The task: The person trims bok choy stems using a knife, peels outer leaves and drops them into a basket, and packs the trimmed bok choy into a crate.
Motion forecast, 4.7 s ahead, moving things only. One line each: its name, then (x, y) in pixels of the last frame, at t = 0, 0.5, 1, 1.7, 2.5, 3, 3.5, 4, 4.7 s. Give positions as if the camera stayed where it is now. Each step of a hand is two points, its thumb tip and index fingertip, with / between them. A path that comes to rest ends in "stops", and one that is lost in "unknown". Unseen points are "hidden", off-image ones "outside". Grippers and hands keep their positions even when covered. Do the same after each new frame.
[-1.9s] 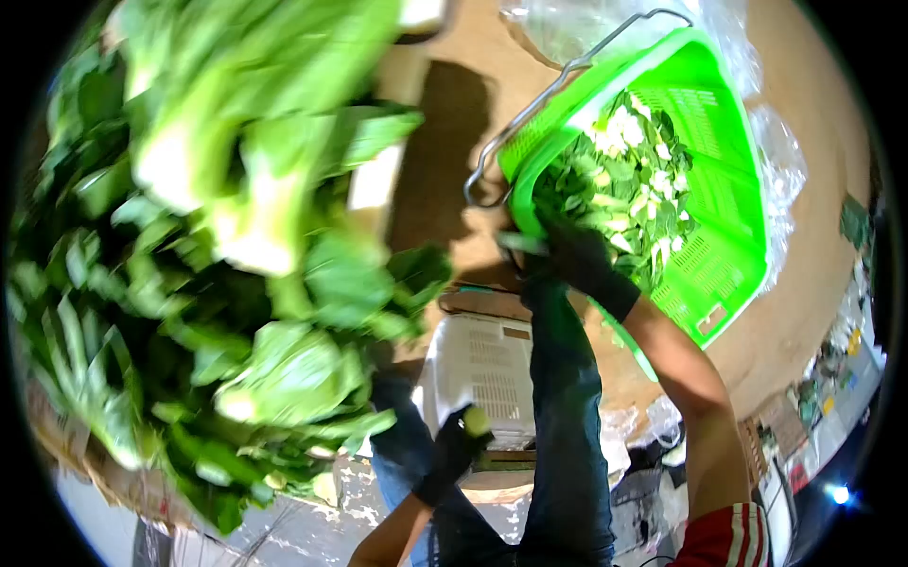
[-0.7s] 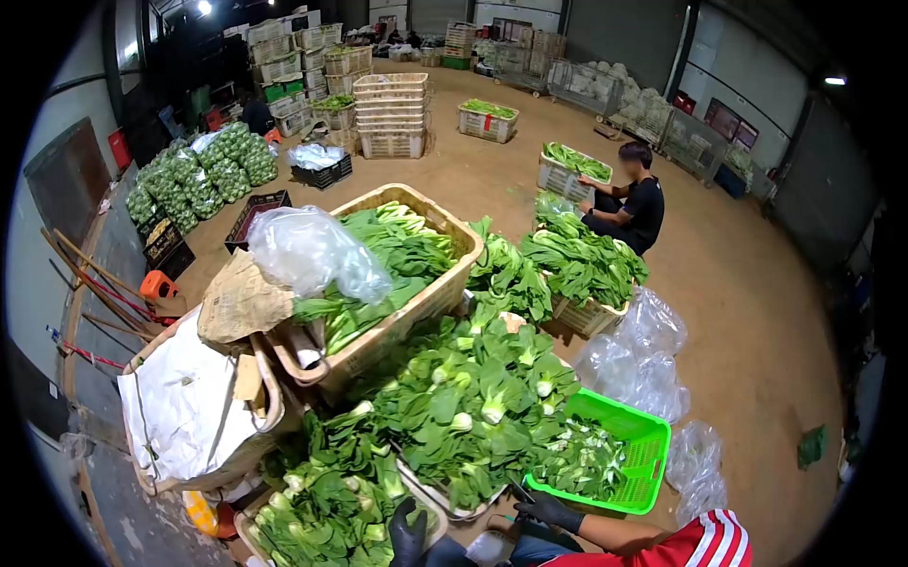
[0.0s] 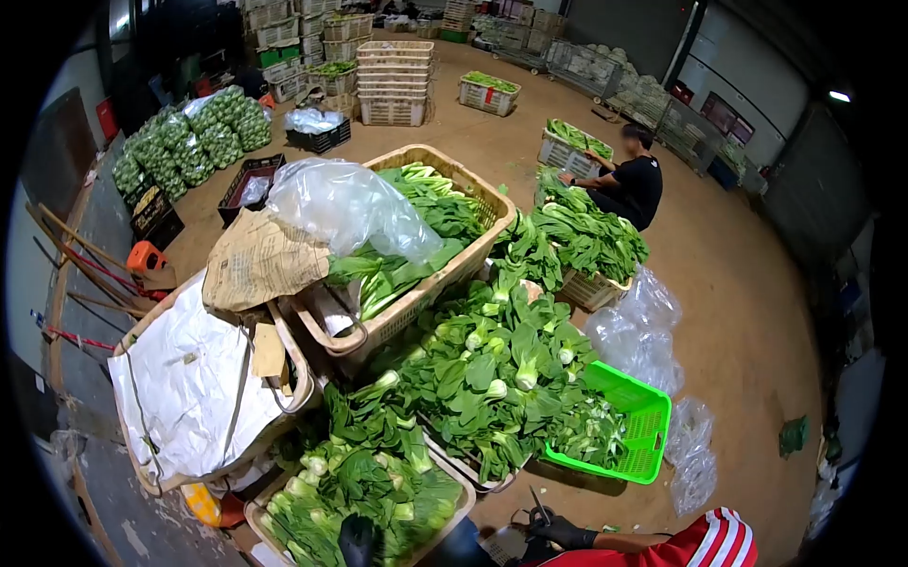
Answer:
knife: (539, 507) (607, 483) (607, 474) (562, 507) (555, 512) (615, 459) (635, 468) (661, 456) (656, 463)
green plastic basket: (610, 422) (610, 422) (589, 437) (582, 471) stops
large bok choy head: hidden hidden hidden hidden (370, 486) (591, 476) (644, 458) (650, 469) (657, 481)
left hand: (368, 526)/(360, 517) (521, 535)/(519, 526) (565, 459)/(563, 460) (467, 494)/(463, 482) (365, 476)/(332, 473) (602, 480)/(580, 452) (652, 463)/(637, 450) (655, 472)/(642, 457) (656, 468)/(649, 465)
right hand: (532, 532)/(530, 528) (605, 500)/(603, 495) (611, 482)/(608, 471) (558, 526)/(551, 523) (546, 531)/(542, 528) (602, 482)/(601, 459) (646, 471)/(650, 470) (662, 469)/(657, 453) (659, 475)/(649, 470)

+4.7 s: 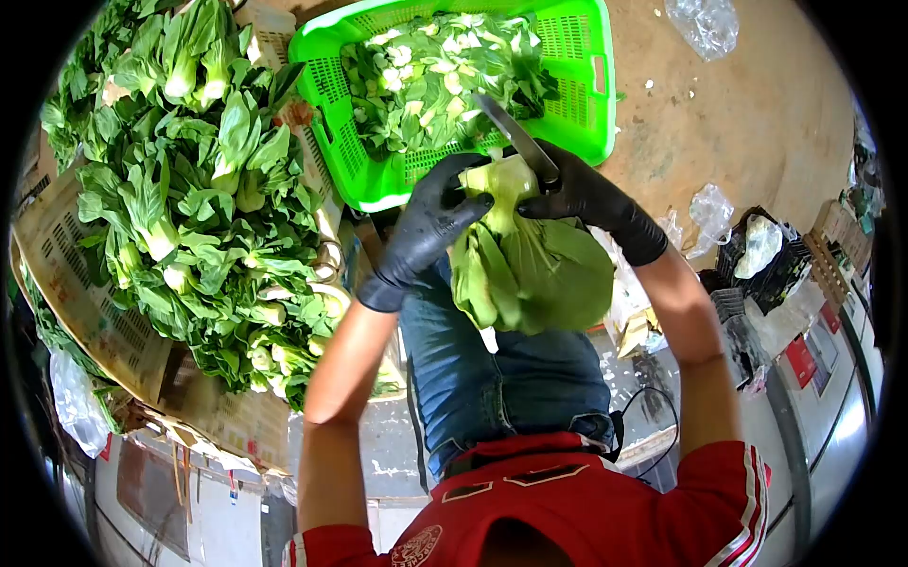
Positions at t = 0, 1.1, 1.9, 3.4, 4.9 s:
knife: (518, 139) hidden (375, 247) (214, 329) (375, 212)
large bok choy head: (518, 234) (468, 226) (246, 399) hidden hidden
leafy bok choy head: hidden hidden hidden (228, 365) (354, 250)
left hand: (492, 201)/(488, 165) (499, 233)/(459, 181) (205, 395)/(216, 348) (235, 389)/(226, 379) (373, 264)/(327, 221)
right hand: (519, 212)/(508, 159) (550, 166)/(561, 171) (377, 259)/(373, 242) (230, 360)/(225, 344) (381, 244)/(372, 214)

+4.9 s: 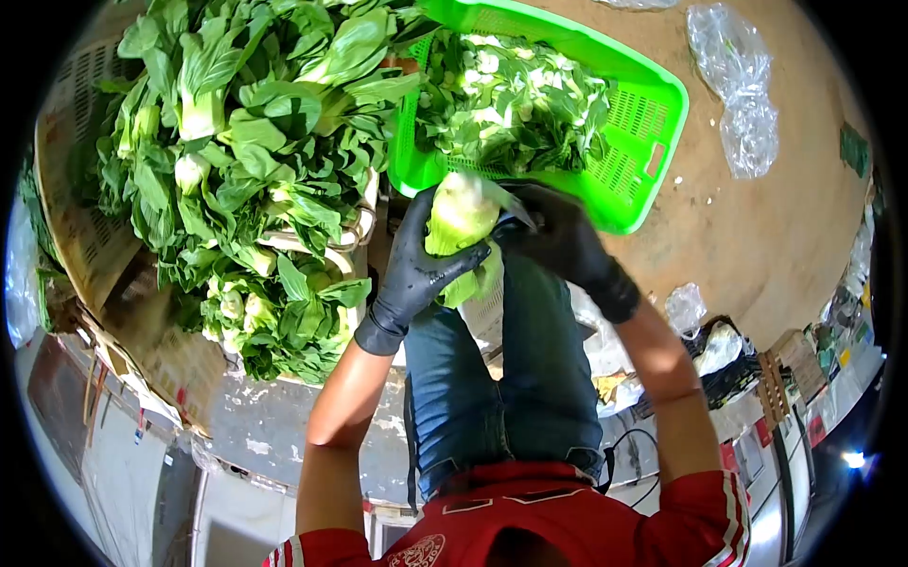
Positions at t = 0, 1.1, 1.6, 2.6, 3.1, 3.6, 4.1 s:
knife: (511, 203) (661, 168) (611, 164) (504, 191) (418, 218) (532, 256) (628, 198)
leafy bok choy head: (463, 230) (624, 214) (543, 238) hidden hidden hidden hidden
small bok choy head: hidden hidden hidden (328, 288) (458, 223) (483, 238) (505, 258)
left hand: (480, 252)/(443, 186) (567, 123)/(557, 76) (571, 215)/(570, 197) (297, 332)/(286, 313) (403, 360)/(319, 282) (549, 280)/(522, 218) (583, 275)/(582, 214)
right hand: (503, 236)/(506, 203) (636, 198)/(636, 178) (613, 201)/(611, 200) (431, 281)/(435, 268) (404, 310)/(428, 232) (585, 264)/(602, 254) (610, 260)/(602, 197)

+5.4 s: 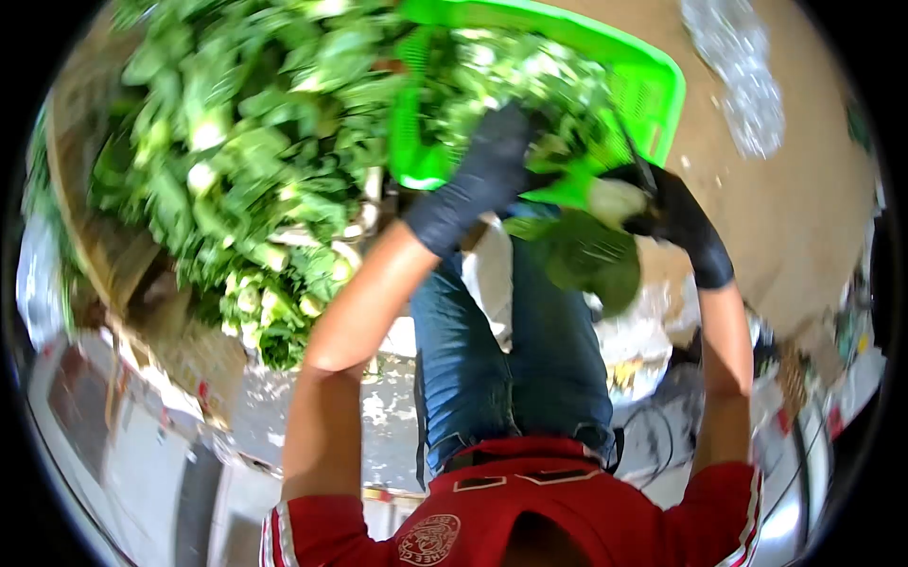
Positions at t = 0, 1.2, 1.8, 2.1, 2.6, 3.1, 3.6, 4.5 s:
knife: (634, 153) (285, 367) (585, 192) (599, 183) (572, 165) (564, 120) (459, 174) (560, 177)
small bok choy head: (599, 234) hidden (146, 206) stops
round-stemmed bok choy head: hidden (254, 349) (477, 262) (558, 268) (541, 269) hidden hidden hidden
bok choy head: hidden hidden hidden hidden hidden hidden (272, 301) (465, 277)
left hand: (548, 163)/(554, 108) (266, 356)/(233, 329) (493, 289)/(464, 222) (535, 283)/(532, 224) (571, 275)/(547, 192) (130, 345)/(122, 335) (283, 302)/(258, 302) (491, 305)/(455, 227)
right hand: (621, 227)/(610, 175) (299, 355)/(291, 352) (566, 223)/(570, 210) (575, 272)/(573, 202) (582, 247)/(579, 214) (574, 160)/(576, 145) (470, 208)/(473, 191) (557, 226)/(568, 218)

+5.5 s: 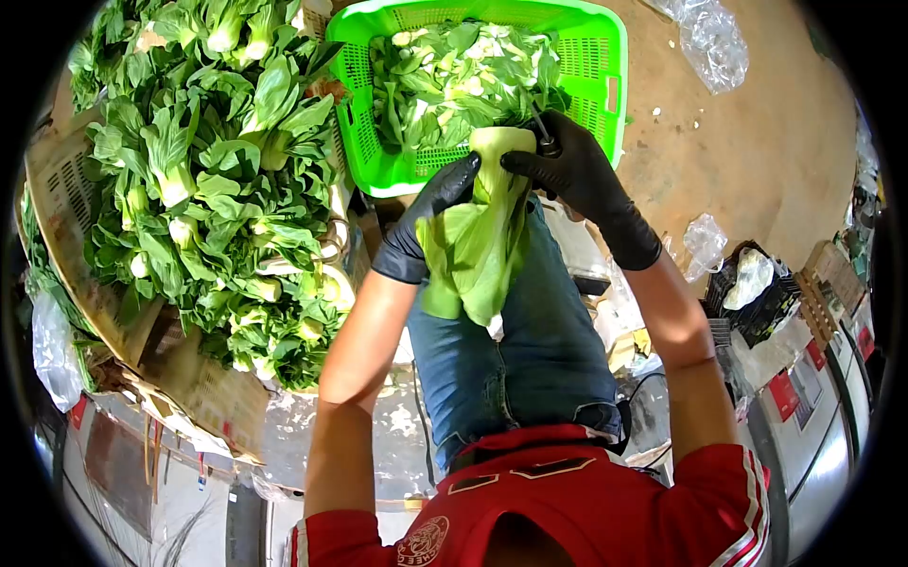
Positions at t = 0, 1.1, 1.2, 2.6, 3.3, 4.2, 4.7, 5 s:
knife: (541, 128) (506, 104) (515, 131) (422, 221) (275, 271) (212, 222) (234, 314) (274, 261)
pale-stemmed bok choy head: hidden hidden hidden (267, 332) (262, 321) (190, 259) (202, 286) (284, 305)
left hand: (470, 165)/(490, 156) (124, 361)/(127, 325) (167, 349)/(158, 340) (267, 346)/(253, 326) (231, 336)/(248, 304) (184, 288)/(158, 275) (232, 324)/(229, 298) (322, 316)/(236, 286)
right hand: (504, 165)/(526, 143) (516, 155)/(503, 136) (508, 146)/(502, 118) (430, 247)/(440, 244) (272, 295)/(267, 275) (205, 243)/(208, 234) (255, 329)/(216, 296) (299, 331)/(278, 269)

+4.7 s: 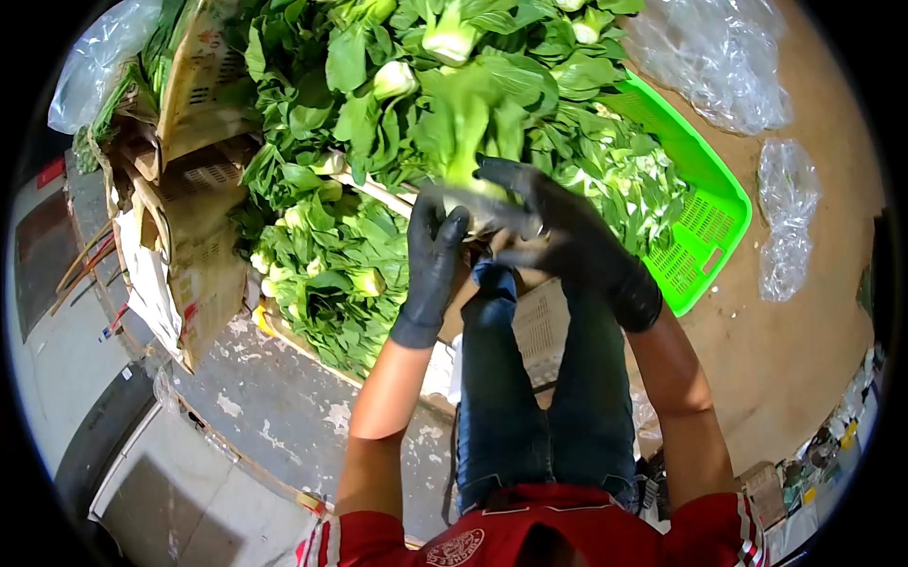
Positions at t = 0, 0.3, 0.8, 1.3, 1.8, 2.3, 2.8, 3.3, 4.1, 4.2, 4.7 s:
knife: (494, 213) (641, 218) (660, 295) (736, 279) (737, 241) (642, 235) (519, 235) (514, 280) (641, 246) (682, 248) (732, 251)
pale-stemmed bok choy head: (465, 149) (611, 257) (680, 278) (713, 289) (715, 291) (629, 269) hidden hidden hidden hidden hidden
thick bok choy head: hidden hidden hidden hidden hidden hidden hidden (283, 250) (636, 284) (654, 285) (672, 277)
left hand: (460, 217)/(454, 189) (605, 291)/(588, 199) (696, 308)/(676, 255) (718, 314)/(717, 254) (729, 260)/(715, 245) (630, 251)/(634, 232) (268, 224)/(263, 216) (295, 252)/(265, 238) (639, 320)/(637, 261) (657, 308)/(655, 246) (664, 274)/(672, 228)
right hand: (501, 246)/(493, 175) (614, 290)/(625, 225) (687, 305)/(696, 304) (721, 308)/(731, 257) (718, 281)/(718, 248) (662, 264)/(665, 218) (508, 267)/(512, 264) (501, 303)/(506, 301) (654, 272)/(660, 272) (681, 271)/(684, 278) (714, 276)/(714, 252)

